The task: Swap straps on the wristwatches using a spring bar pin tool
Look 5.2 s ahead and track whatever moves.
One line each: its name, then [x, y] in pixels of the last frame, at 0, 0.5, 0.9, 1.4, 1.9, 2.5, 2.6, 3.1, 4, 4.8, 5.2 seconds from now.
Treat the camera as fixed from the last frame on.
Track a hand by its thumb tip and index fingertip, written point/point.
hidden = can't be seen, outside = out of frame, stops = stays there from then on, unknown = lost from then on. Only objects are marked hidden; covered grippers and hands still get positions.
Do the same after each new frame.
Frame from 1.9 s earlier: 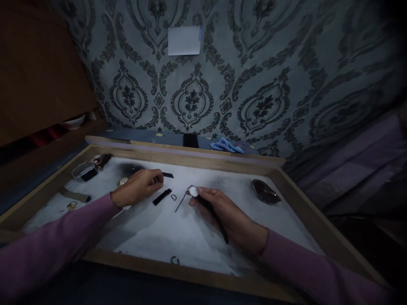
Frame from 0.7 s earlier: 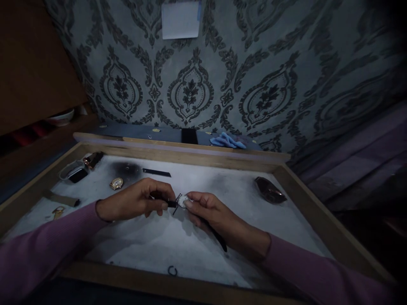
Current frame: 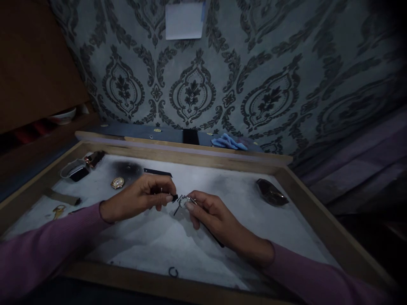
silver round watch with black strap: [186, 200] [184, 203] [183, 205] [182, 209] [181, 209] [180, 214] [179, 215] [178, 214] [182, 224] [179, 206] [178, 207]
short black buckle strap: [170, 197] [172, 200] [168, 202] [170, 204] [168, 205] [166, 205] [166, 205] [165, 206] [167, 209] [168, 199] [169, 195]
left hand: [175, 198]/[173, 202] [175, 201]/[173, 207] [171, 203]/[169, 211] [173, 207]/[178, 204] [174, 213]/[174, 216] [177, 215]/[172, 219] [176, 214]/[172, 219] [175, 216]/[171, 215] [181, 218]/[177, 218] [172, 204]/[172, 209] [174, 204]/[173, 210]
right hand: [183, 201]/[186, 214] [182, 205]/[185, 218] [183, 210]/[182, 217] [184, 213]/[179, 218] [182, 213]/[184, 224] [179, 216]/[191, 229] [179, 216]/[192, 229] [188, 199]/[194, 216] [172, 230]/[180, 229] [194, 205]/[188, 204] [192, 206]/[185, 205]

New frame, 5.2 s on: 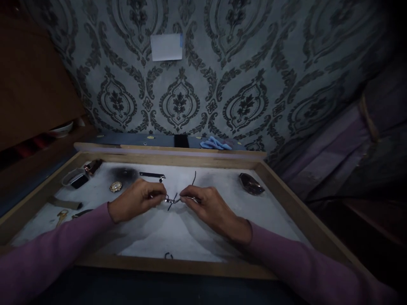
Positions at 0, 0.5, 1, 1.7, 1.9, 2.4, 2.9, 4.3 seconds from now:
silver round watch with black strap: [171, 201] [171, 209] [169, 208] [168, 204] [170, 203] [177, 205] [184, 196] [188, 195]
short black buckle strap: [162, 191] [165, 193] [161, 194] hidden hidden hidden [165, 195] [169, 197]
left hand: [167, 197]/[166, 203] [166, 200]/[166, 205] [164, 192]/[161, 188] [163, 200]/[165, 204] [166, 202]/[164, 204] [172, 202]/[169, 206] [159, 185]/[165, 189] [161, 197]/[159, 193]
right hand: [182, 198]/[177, 199] [180, 205]/[173, 206] [180, 206]/[173, 206] [180, 204]/[174, 202] [176, 202]/[172, 200] [172, 209]/[172, 211] [176, 199]/[179, 205] [179, 199]/[182, 204]

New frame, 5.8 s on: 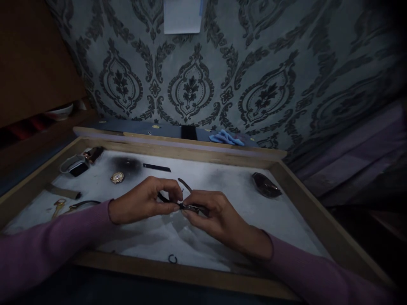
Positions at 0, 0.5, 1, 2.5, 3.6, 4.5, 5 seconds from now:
silver round watch with black strap: [189, 208] [185, 210] [181, 200] [192, 211] [192, 203] [177, 195] [177, 193]
short black buckle strap: [167, 199] [167, 204] [171, 197] [182, 201] [177, 194] [166, 178] [166, 175]
left hand: [180, 207]/[180, 207] [175, 207]/[176, 211] [171, 193]/[173, 199] [184, 203]/[185, 204] [180, 195]/[181, 186] [171, 167]/[167, 177] [169, 162]/[172, 180]
right hand: [184, 210]/[183, 216] [182, 213]/[178, 214] [195, 187]/[191, 192] [185, 204]/[187, 205] [189, 199]/[189, 193] [188, 197]/[184, 197] [203, 178]/[193, 184]

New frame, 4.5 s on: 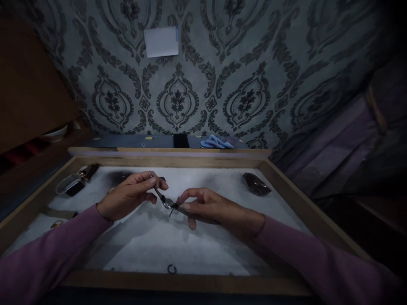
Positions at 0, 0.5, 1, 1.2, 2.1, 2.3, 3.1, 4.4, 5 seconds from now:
silver round watch with black strap: [169, 204] [169, 202] [173, 216] [172, 219] [170, 222] [168, 224] [175, 215] [174, 220] [186, 226]
short black buckle strap: [158, 188] [158, 186] [170, 201] [170, 203] [172, 212] [172, 211] [173, 212] [170, 207] [179, 213]
left hand: [161, 178]/[159, 187] [159, 173]/[164, 189] [171, 195]/[170, 203] [171, 196]/[170, 204] [173, 211]/[170, 210] [174, 213]/[168, 210] [172, 211]/[170, 214] [169, 201]/[171, 198] [172, 198]/[179, 198]
right hand: [179, 204]/[177, 205] [191, 184]/[183, 192] [183, 192]/[186, 207] [182, 194]/[188, 208] unknown

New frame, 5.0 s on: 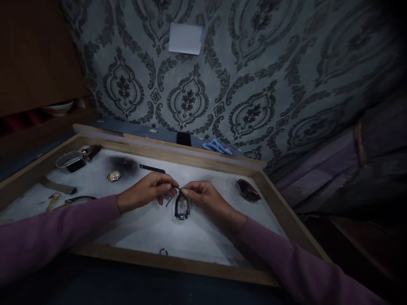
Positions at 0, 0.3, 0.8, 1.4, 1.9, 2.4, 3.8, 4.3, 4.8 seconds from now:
silver round watch with black strap: [181, 217] [186, 215] [179, 219] [175, 213] [226, 188] [234, 182] stops
short black buckle strap: [177, 204] [180, 204] [173, 207] [170, 204] [223, 182] [232, 180] stops
smartwatch with grey band: [72, 163] [72, 163] [72, 163] [72, 163] [72, 163] [72, 163] hidden [62, 138] [135, 178]
left hand: [174, 188]/[180, 190] [176, 192]/[179, 195] [180, 202]/[172, 203] [174, 196]/[174, 199] [231, 180]/[226, 178] [229, 185]/[224, 184] [80, 162]/[91, 149] [67, 137]/[67, 125] [137, 191]/[142, 191]
right hand: [180, 190]/[180, 195] [181, 189]/[181, 196] [174, 192]/[178, 197] [189, 194]/[193, 205] [279, 222]/[279, 234] [280, 226]/[261, 220] [173, 185]/[179, 199] [171, 186]/[175, 197] [171, 187]/[175, 198]

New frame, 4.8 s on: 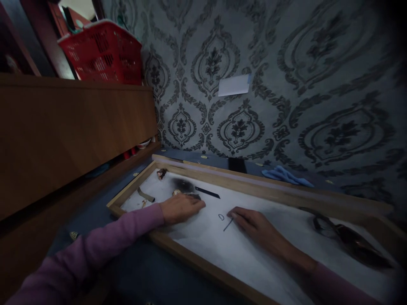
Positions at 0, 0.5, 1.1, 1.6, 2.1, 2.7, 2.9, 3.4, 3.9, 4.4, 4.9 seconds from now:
smartwatch with grey band: [194, 198] [193, 204] [193, 204] [193, 204] [193, 204] [193, 204] [193, 204] [210, 208] [224, 213] [226, 214] [229, 218]
gold metal watch band: [144, 203] [144, 200] [145, 197] [146, 194] [151, 200] [150, 196] stops
dark curved watch strap: [163, 207] [163, 207] [148, 183] [155, 178] [158, 180] stops
left hand: [197, 211]/[201, 211] [159, 202]/[160, 198] [151, 189]/[145, 191] [156, 188]/[147, 189] [155, 186]/[151, 189] [154, 198]/[154, 195] [177, 195]/[177, 194] [206, 199]/[207, 199] [229, 215]/[229, 211] [227, 212]/[226, 213] [228, 218]/[231, 217]
right hand: [229, 213]/[233, 226] [230, 213]/[232, 225] [231, 213]/[232, 226] [231, 213]/[231, 224] [232, 212]/[231, 225] [233, 211]/[230, 223] [234, 210]/[228, 218] [232, 208]/[226, 211] [234, 214]/[229, 210] [239, 220]/[234, 214] [235, 218]/[232, 214]

